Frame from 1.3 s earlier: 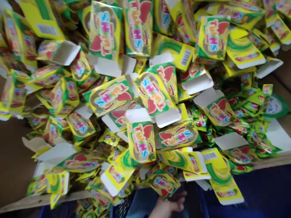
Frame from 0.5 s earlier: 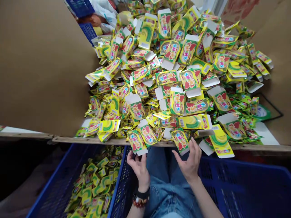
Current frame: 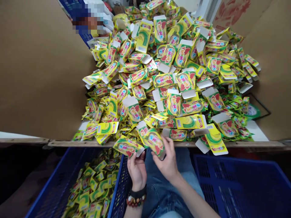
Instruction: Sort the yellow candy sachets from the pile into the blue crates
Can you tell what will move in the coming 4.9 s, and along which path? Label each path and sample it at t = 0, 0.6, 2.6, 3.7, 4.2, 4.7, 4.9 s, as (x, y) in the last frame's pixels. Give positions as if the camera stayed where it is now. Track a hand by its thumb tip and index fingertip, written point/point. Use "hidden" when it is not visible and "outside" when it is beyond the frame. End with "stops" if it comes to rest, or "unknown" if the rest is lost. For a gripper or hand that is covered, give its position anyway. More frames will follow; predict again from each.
yellow-green candy carton: (127, 147) (113, 146) (82, 118) stops
yellow-green candy carton: (144, 133) (144, 139) (92, 105) stops
yellow carton with green swirl: (215, 139) (215, 139) (213, 138) (215, 110) (221, 113) (263, 70) (255, 72)
yellow-green candy carton: (191, 122) (191, 122) (191, 122) (191, 122) (191, 122) (191, 122) (195, 127)
left hand: (135, 152)/(134, 149) (123, 148)/(122, 147) unknown
right hand: (156, 150)/(162, 134) (148, 147)/(148, 133) (198, 146)/(229, 140) (214, 116)/(221, 107) (221, 117)/(235, 108) (217, 134)/(218, 115) (190, 152)/(179, 137)

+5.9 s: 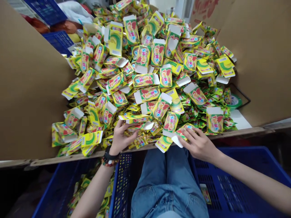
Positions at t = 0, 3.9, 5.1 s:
right hand: (187, 143)/(178, 137) (212, 191)/(217, 194) (262, 82)/(273, 66)

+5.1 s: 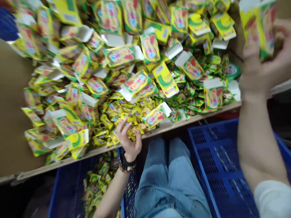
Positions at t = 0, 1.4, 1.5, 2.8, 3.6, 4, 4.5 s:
yellow-green candy carton: (157, 115) (153, 114) (155, 115) (154, 121) (154, 121) (164, 116) (163, 125)
small bunch of candy sachets: hidden hidden hidden (178, 115) (170, 130) (182, 114) (171, 118)
left hand: (139, 131)/(132, 124) (154, 126)/(151, 113) (155, 124)/(153, 112) (113, 118)/(115, 118) (153, 129)/(154, 120) (156, 119)/(160, 111) (168, 130)/(159, 120)

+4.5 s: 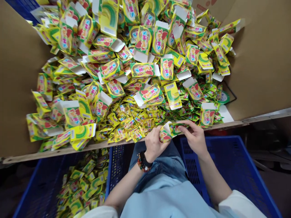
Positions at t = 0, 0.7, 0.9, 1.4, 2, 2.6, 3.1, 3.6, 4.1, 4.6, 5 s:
yellow-green candy carton: (149, 94) (149, 94) (149, 94) (149, 94) (149, 94) (149, 94) (149, 94) (155, 114) (157, 129) (158, 131) (164, 133)
small bunch of candy sachets: hidden hidden hidden hidden hidden (174, 124) (167, 132) (174, 130) (175, 131) (176, 132) (168, 129)
left hand: (169, 137)/(164, 127) (166, 131)/(163, 123) (165, 132)/(162, 123) (171, 135)/(163, 126) (172, 140)/(165, 124) (150, 130)/(151, 131) (152, 109)/(147, 103) (146, 116)/(152, 106) (164, 133)/(152, 122) (159, 137)/(155, 124) (165, 138)/(162, 126)
right hand: (178, 127)/(175, 125) (166, 132)/(159, 127) (166, 134)/(160, 128) (162, 137)/(159, 128) (174, 139)/(167, 133) (170, 125)/(170, 124) (167, 131)/(166, 125) (174, 131)/(174, 127) (163, 146)/(158, 149) (173, 136)/(171, 134) (168, 128)/(164, 130)

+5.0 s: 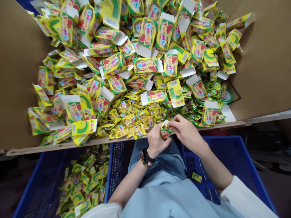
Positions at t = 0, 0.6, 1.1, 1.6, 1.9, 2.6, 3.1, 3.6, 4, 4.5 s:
small bunch of candy sachets: hidden hidden hidden hidden hidden hidden (170, 120) (162, 121) (161, 122) (167, 121)
left hand: (166, 136)/(164, 123) (168, 136)/(162, 121) (168, 136)/(160, 127) (166, 135)/(160, 124) (166, 136)/(162, 126) (154, 127)/(153, 122) (147, 120)/(148, 120) (157, 120)/(154, 121) (158, 122)/(153, 120) (168, 122)/(161, 116)
right hand: (170, 126)/(166, 127) (167, 126)/(161, 121) (167, 129)/(175, 112) (161, 131)/(157, 124) (162, 137)/(160, 125) (188, 135)/(187, 133) (171, 119)/(172, 119) (168, 120)/(169, 121) (168, 123)/(169, 125) (170, 125)/(170, 120)

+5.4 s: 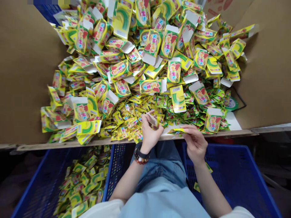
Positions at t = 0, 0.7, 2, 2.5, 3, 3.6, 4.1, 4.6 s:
yellow-green candy carton: (152, 121) (166, 133) (162, 133) (172, 142) hidden hidden hidden hidden
yellow-green candy carton: (152, 87) (152, 87) (152, 87) (152, 87) (152, 87) (152, 87) (156, 87) (166, 129)
small bunch of candy sachets: (179, 130) (168, 129) hidden hidden hidden hidden hidden hidden
small bunch of candy sachets: hidden hidden hidden hidden (161, 122) (167, 131) (174, 133) (175, 126)
left hand: (162, 124)/(153, 121) (171, 136)/(165, 127) (165, 136)/(160, 125) (173, 147)/(168, 128) (153, 121)/(159, 117) (169, 132)/(168, 129) (154, 90)/(156, 78) (163, 134)/(164, 121)
right hand: (184, 134)/(183, 132) (175, 131)/(165, 132) (161, 136)/(158, 127) (177, 143)/(171, 133) (166, 125)/(163, 124) (171, 132)/(172, 125) (176, 132)/(175, 127) (177, 125)/(175, 124)

